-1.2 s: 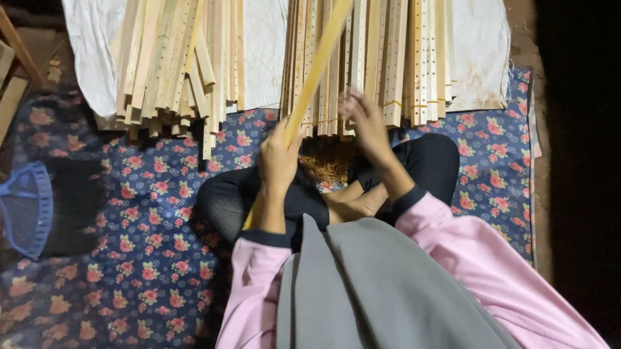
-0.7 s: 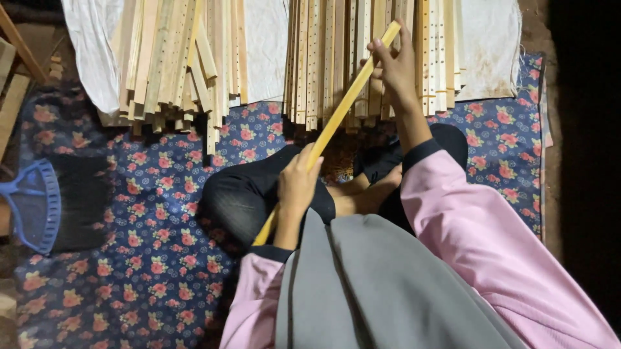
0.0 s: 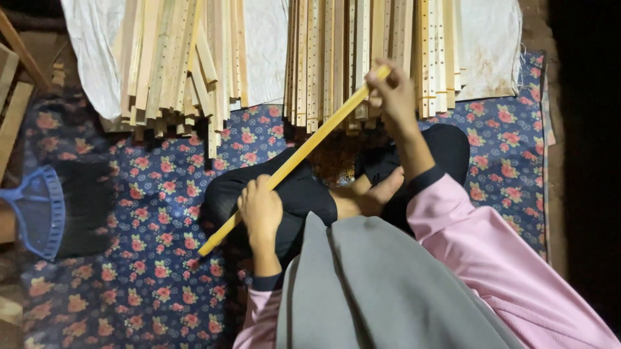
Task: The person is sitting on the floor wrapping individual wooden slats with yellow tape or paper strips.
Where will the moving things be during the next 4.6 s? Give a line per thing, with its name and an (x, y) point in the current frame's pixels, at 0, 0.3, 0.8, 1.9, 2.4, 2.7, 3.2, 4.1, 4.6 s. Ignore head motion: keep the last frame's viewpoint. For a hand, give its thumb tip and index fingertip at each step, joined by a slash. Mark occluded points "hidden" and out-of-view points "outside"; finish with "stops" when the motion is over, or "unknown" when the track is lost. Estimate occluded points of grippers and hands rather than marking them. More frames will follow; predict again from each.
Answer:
bundle of yellowish wooden slats: (294, 160) (283, 189) (283, 193) (281, 195) (280, 195) (281, 197) (276, 190) (282, 204) (284, 205)
left hand: (269, 193)/(269, 180) (333, 166)/(316, 156) (361, 144)/(347, 150) (351, 162)/(343, 153) (352, 157)/(340, 150) (344, 146)/(343, 154) (328, 130)/(330, 145) (349, 161)/(349, 168) (351, 165)/(354, 173)
right hand: (371, 76)/(376, 58) (352, 115)/(365, 100) (354, 155)/(355, 148) (365, 154)/(363, 144) (406, 140)/(381, 132) (350, 149)/(352, 138) (409, 171)/(401, 191) (371, 162)/(360, 142) (370, 170)/(366, 153)

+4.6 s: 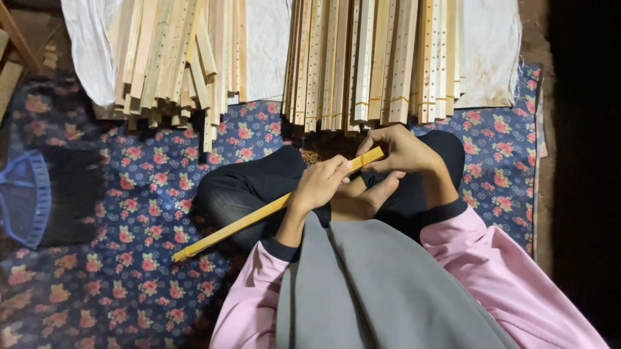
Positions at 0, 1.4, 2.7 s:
bundle of yellowish wooden slats: (278, 205) (307, 28) outside
yellow rubber band: (361, 161) (332, 121) hidden
left hand: (347, 166)/(349, 174) (330, 97)/(306, 73) (322, 71)/(319, 67)
right hand: (365, 172)/(362, 155) (321, 138)/(335, 109) (330, 82)/(331, 67)

